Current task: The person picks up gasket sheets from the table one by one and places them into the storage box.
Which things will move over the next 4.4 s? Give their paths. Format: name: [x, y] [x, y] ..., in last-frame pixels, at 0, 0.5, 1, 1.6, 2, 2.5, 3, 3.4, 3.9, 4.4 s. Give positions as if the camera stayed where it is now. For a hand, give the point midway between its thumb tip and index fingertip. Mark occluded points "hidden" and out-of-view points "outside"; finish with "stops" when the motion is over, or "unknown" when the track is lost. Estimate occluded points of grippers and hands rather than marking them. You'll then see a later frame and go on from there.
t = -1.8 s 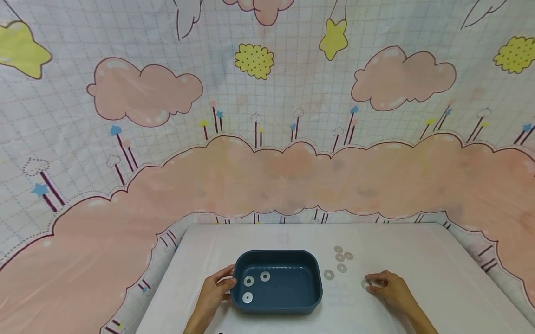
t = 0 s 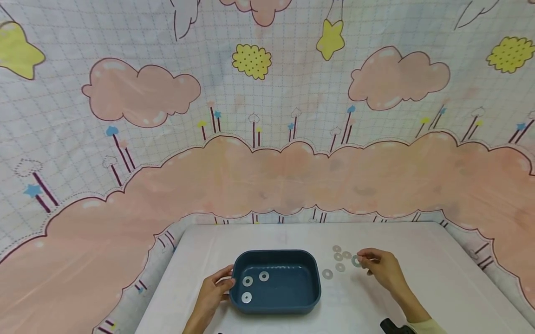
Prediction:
silver metal washer: [357, 261] [344, 253] [328, 249] [309, 250] [295, 256] [279, 264] [269, 272] [264, 276] [261, 283] [261, 292]
right hand: [352, 256] [340, 249] [324, 245] [305, 247] [291, 251] [276, 259] [265, 268] [262, 273] [259, 278] [260, 285]

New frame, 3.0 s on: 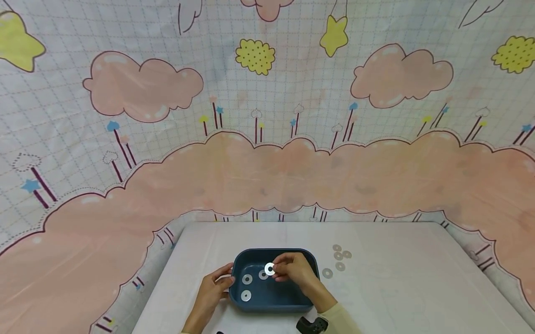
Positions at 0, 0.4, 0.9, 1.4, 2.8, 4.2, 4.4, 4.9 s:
silver metal washer: [270, 269] [265, 273] [262, 280] [262, 289] stops
right hand: [267, 265] [263, 269] [260, 275] [262, 281] [296, 256] [345, 253] stops

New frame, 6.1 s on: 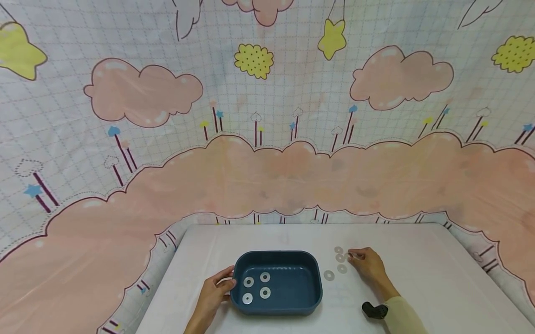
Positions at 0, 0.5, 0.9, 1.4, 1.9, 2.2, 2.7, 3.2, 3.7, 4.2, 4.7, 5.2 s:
silver metal washer: [349, 256] [352, 257] [353, 261] [353, 259] [347, 253] [343, 251] [334, 248] [320, 250] [302, 255] [289, 262] [279, 272] [278, 280]
right hand: [345, 256] [347, 257] [350, 257] [349, 255] [343, 249] [339, 247] [330, 245] [315, 247] [298, 252] [284, 259] [275, 269] [273, 276]

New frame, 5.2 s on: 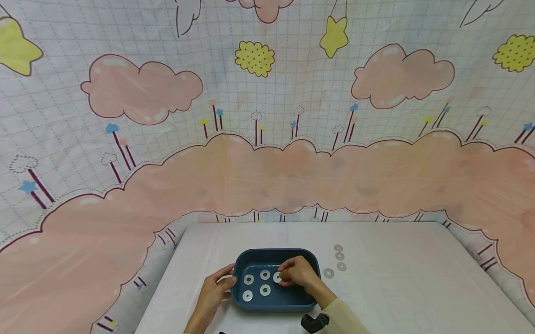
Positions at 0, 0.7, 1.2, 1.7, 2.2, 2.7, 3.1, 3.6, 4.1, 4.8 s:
right hand: [273, 274] [278, 274] [281, 267] [298, 260] [315, 254] [329, 251] [337, 247] stops

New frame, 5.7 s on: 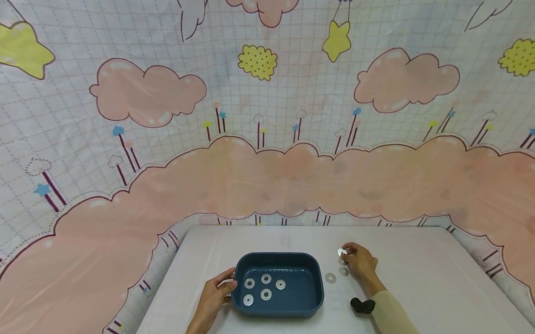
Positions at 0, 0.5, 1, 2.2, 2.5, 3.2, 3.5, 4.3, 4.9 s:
silver metal washer: [342, 252] [344, 253] [345, 255] [333, 255] [327, 255] [309, 261] [299, 267] [280, 285] [281, 295]
right hand: [337, 252] [340, 251] [341, 252] [330, 252] [323, 253] [305, 258] [294, 264] [275, 281] [275, 288]

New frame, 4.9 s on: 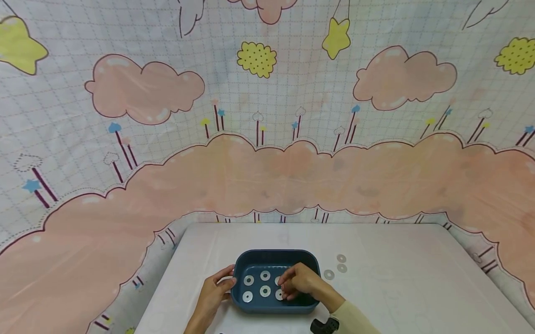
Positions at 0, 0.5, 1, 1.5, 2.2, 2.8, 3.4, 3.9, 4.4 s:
right hand: [274, 287] [278, 278] [296, 271] [312, 264] [335, 254] [341, 250] [340, 252] stops

